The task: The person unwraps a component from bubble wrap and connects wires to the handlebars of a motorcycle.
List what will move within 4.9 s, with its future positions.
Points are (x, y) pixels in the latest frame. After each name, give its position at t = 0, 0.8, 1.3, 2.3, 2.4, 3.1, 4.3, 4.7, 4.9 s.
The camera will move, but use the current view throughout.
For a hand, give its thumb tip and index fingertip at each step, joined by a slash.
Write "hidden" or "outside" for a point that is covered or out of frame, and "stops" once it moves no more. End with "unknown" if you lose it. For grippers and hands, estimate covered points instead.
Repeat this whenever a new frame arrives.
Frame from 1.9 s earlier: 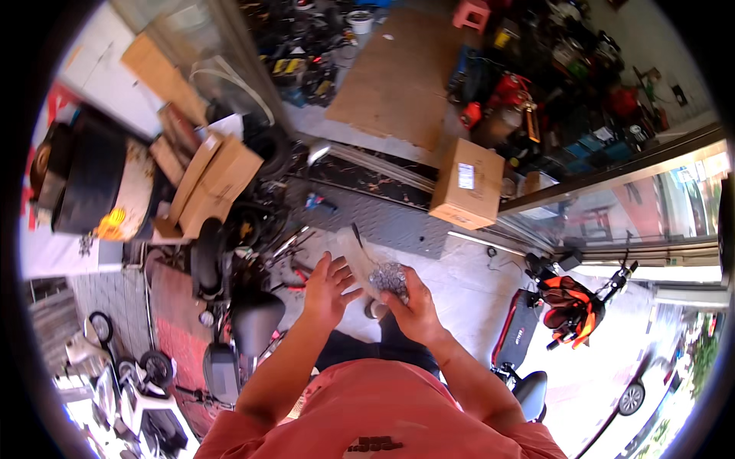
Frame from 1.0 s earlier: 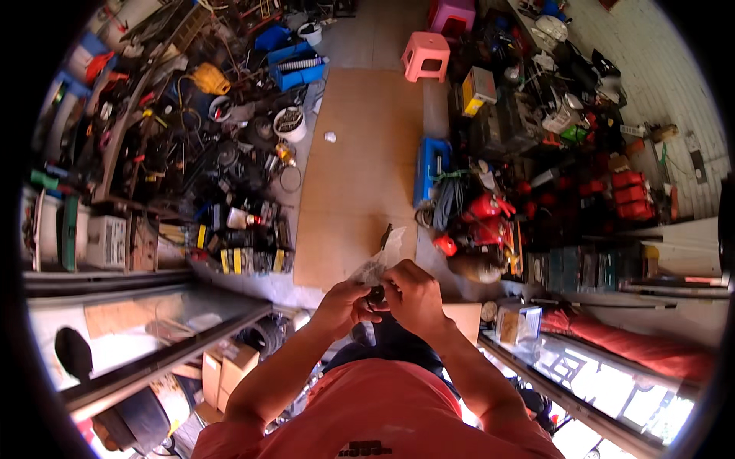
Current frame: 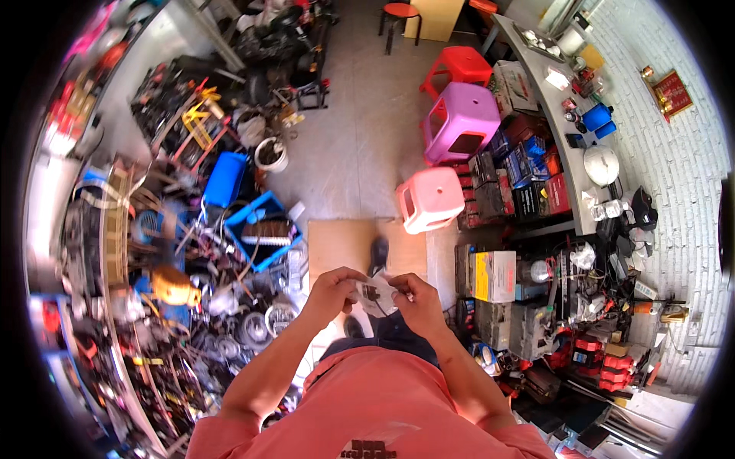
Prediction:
bubble-wrapped component with two cables: (376, 296) (374, 9) outside outside outside outside outside outside outside
left hand: (353, 285)/(366, 283) (361, 5)/(365, 5) outside outside outside outside outside outside outside
right hand: (397, 297)/(393, 286) (394, 11)/(390, 19) outside outside outside outside outside outside outside

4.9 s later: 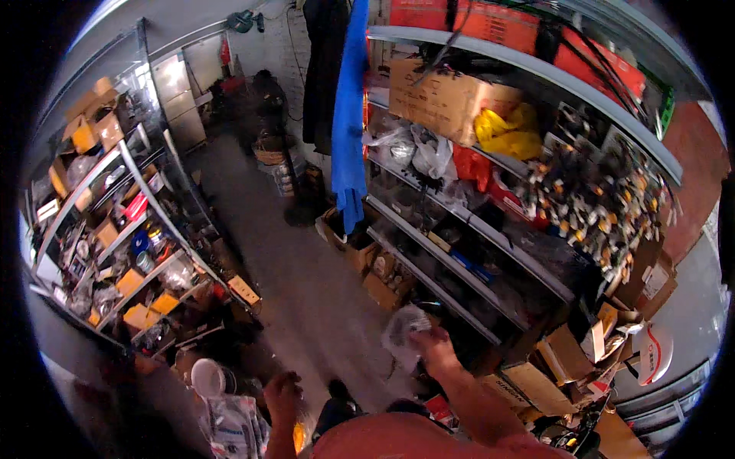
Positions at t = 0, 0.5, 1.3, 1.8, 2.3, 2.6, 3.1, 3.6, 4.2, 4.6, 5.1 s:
bubble-wrapped component with two cables: (405, 333) (416, 277) (378, 232) (356, 230) (361, 223) (405, 213) (485, 203) hidden hidden hidden hidden
round dark part in bubble wrap: hidden hidden hidden (390, 125) (342, 143) (312, 167) (317, 157) (327, 163) (351, 153) (370, 103) (402, 126)
left hand: (292, 382)/(296, 375) (350, 141)/(357, 136) (383, 135)/(382, 133) (373, 112)/(381, 114) (346, 117)/(352, 122) (321, 145)/(329, 151) (327, 133)/(329, 138) (344, 137)/(345, 145) (337, 146)/(353, 151) (362, 105)/(372, 103) (390, 122)/(396, 113)
right hand: (413, 341)/(412, 329) (427, 273)/(422, 268) (374, 234)/(386, 233) (349, 233)/(363, 231) (356, 225)/(371, 224) (403, 216)/(424, 207) (494, 189)/(504, 189) (346, 168)/(359, 172) (348, 159)/(356, 163) (360, 157)/(378, 161) (381, 174)/(389, 176)

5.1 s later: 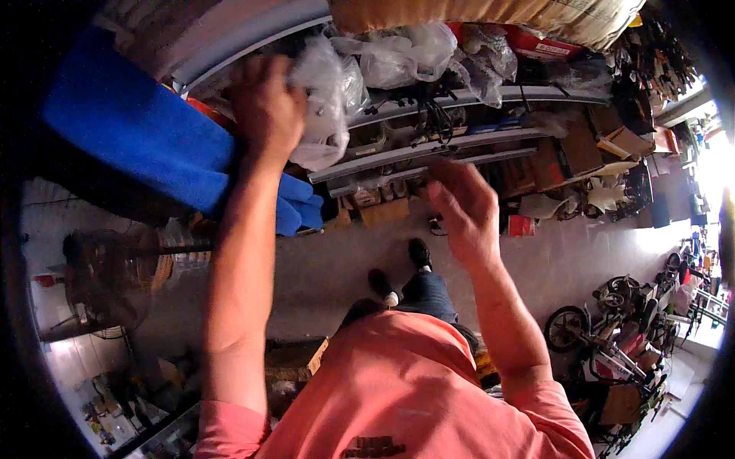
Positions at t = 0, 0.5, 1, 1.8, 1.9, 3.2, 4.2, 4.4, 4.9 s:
bubble-wrapped component with two cables: hidden hidden hidden (474, 200) (464, 212) (265, 128) (333, 78) hidden hidden
left hand: (283, 86)/(278, 65) (330, 108)/(320, 78) (331, 110)/(318, 81) (338, 208)/(360, 196) (359, 241)/(391, 233) (264, 163)/(249, 121) (324, 35)/(315, 25) (300, 42)/(298, 30) (317, 74)/(312, 44)
right hand: (433, 183)/(432, 167) (437, 26)/(446, 16) (413, 26)/(423, 13) (503, 176)/(515, 161) (494, 192)/(508, 176) (303, 94)/(313, 68) (351, 95)/(365, 81) (332, 97)/(344, 91) (351, 30)/(366, 4)

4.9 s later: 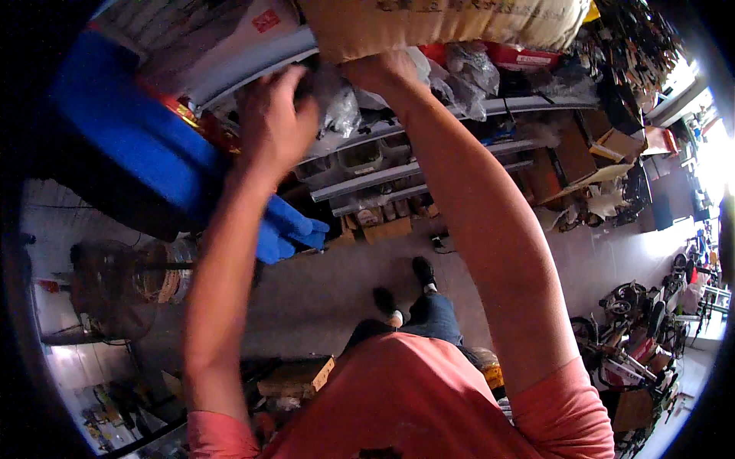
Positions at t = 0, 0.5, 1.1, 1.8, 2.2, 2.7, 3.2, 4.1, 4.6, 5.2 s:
left hand: (306, 96)/(301, 69) (344, 244)/(345, 223) (360, 221)/(394, 228) (530, 164)/(529, 160) (602, 122)/(585, 105) unknown
right hand: (336, 54)/(349, 28) (351, 61)/(370, 47) (407, 286)/(396, 257) unknown

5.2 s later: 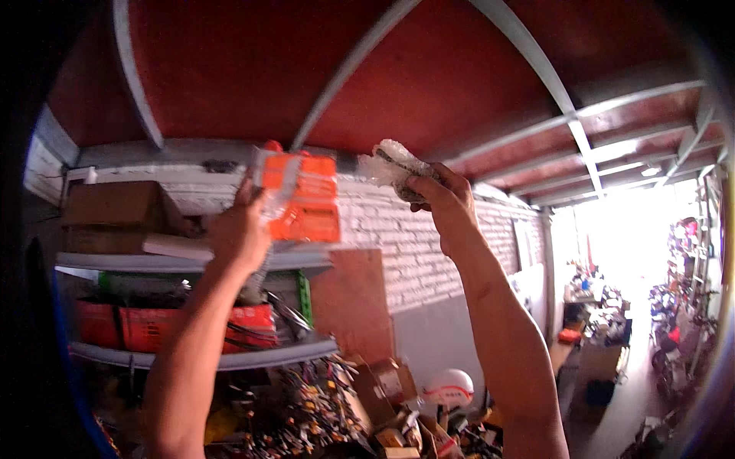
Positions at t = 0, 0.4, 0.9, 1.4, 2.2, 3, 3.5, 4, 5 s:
bubble-wrapped component with blue connector: (273, 204) outside outside (623, 383) (653, 319) (644, 293) (643, 284) (637, 278) (632, 267)
small part in long bubble-wrap sleeve: (396, 170) outside (607, 445) (633, 386) (661, 320) (652, 292) (646, 281) (641, 273) (635, 262)
left hand: (260, 222)/(266, 191) outside/(400, 454) outside (629, 377)/(632, 383) (654, 313)/(657, 315) (643, 290)/(645, 294) (642, 282)/(646, 285) (638, 277)/(638, 280) (631, 266)/(633, 266)
right hand: (413, 177)/(407, 175) outside (610, 449)/(607, 450) (632, 390)/(634, 392) (665, 325)/(662, 326) (652, 292)/(651, 295) (645, 282)/(645, 283) (641, 273)/(641, 276) (635, 263)/(635, 263)

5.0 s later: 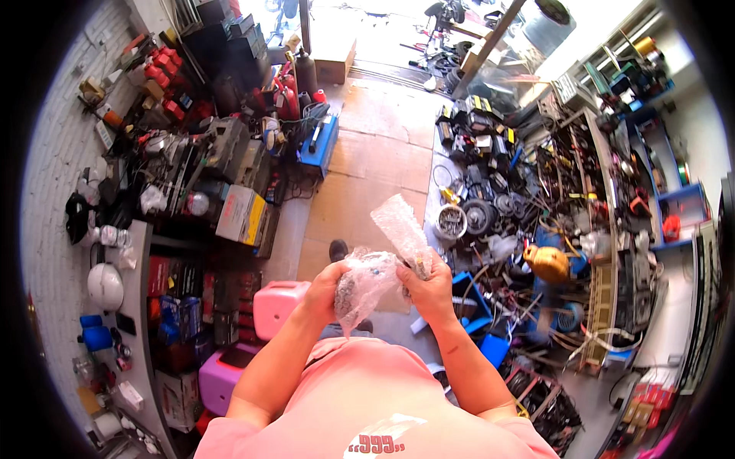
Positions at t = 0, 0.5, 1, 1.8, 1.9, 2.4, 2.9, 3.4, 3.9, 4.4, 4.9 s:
bubble-wrapped component with blue connector: (359, 287) (393, 92) (409, 11) outside outside outside outside outside outside outside (416, 2)
small part in long bubble-wrap sleeve: (407, 235) (417, 68) (411, 2) outside outside outside outside hidden hidden hidden hidden
left hand: (350, 261)/(371, 262) (391, 76)/(397, 79) (402, 7)/(408, 3) outside outside outside outside outside outside outside/(413, 0) (421, 1)/(423, 4)
right hand: (401, 266)/(406, 258) (420, 75)/(419, 77) (413, 4)/(412, 6) outside outside outside outside outside outside stops

